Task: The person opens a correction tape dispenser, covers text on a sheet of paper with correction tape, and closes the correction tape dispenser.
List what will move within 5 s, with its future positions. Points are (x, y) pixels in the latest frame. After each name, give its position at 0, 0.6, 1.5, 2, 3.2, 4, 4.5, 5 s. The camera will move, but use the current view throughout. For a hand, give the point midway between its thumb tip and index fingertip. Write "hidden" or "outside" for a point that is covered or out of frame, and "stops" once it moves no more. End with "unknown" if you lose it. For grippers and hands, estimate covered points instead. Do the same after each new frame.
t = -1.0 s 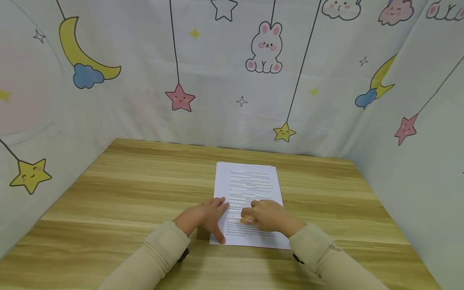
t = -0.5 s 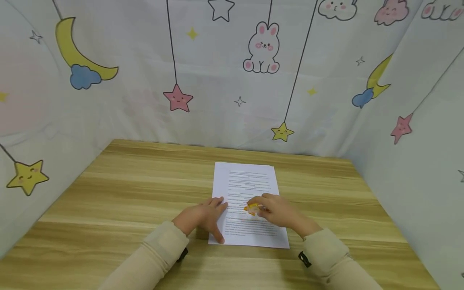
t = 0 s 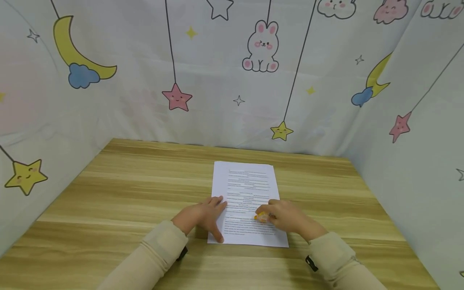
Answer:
yellow-orange correction tape dispenser: (262, 217) (260, 220) (276, 221) (286, 219) (243, 220) (239, 220) (241, 221) (252, 221)
right hand: (257, 215) (255, 217) (271, 219) (280, 216) (239, 218) (236, 218) (236, 220) (246, 220)

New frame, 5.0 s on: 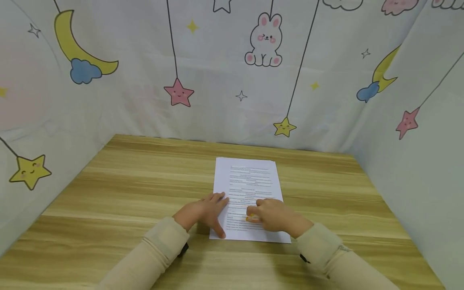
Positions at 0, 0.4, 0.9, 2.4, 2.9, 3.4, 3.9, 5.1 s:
yellow-orange correction tape dispenser: (254, 217) (264, 219) (273, 211) (273, 222) (286, 222) (274, 214) (245, 218) (234, 223)
right hand: (248, 217) (259, 217) (268, 211) (268, 219) (280, 219) (269, 211) (241, 216) (231, 222)

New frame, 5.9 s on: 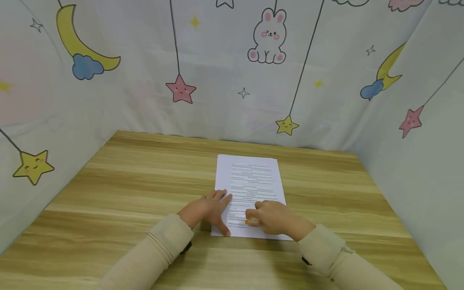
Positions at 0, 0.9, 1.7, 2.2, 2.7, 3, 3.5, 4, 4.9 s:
yellow-orange correction tape dispenser: (253, 222) (265, 214) (273, 224) (267, 224) (267, 225) (272, 225) (286, 225) (290, 225) (247, 222)
right hand: (247, 220) (260, 214) (268, 222) (264, 221) (265, 223) (269, 223) (280, 223) (285, 223) (244, 220)

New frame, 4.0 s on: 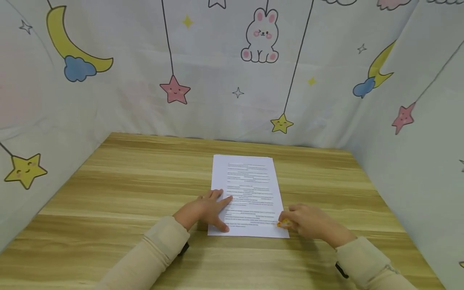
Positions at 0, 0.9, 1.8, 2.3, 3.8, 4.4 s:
yellow-orange correction tape dispenser: (286, 223) (243, 221) (232, 223) (238, 224) (259, 216) (257, 210)
right hand: (281, 221) (240, 218) (229, 222) (234, 223) (253, 214) (251, 207)

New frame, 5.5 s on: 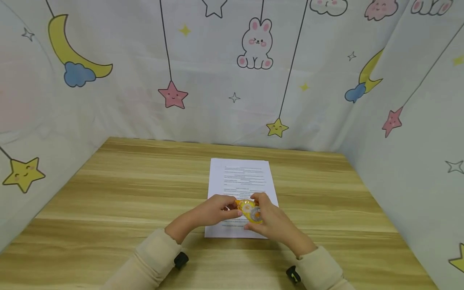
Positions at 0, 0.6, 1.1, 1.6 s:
right hand: (244, 210) (247, 208) (248, 213) (254, 212)

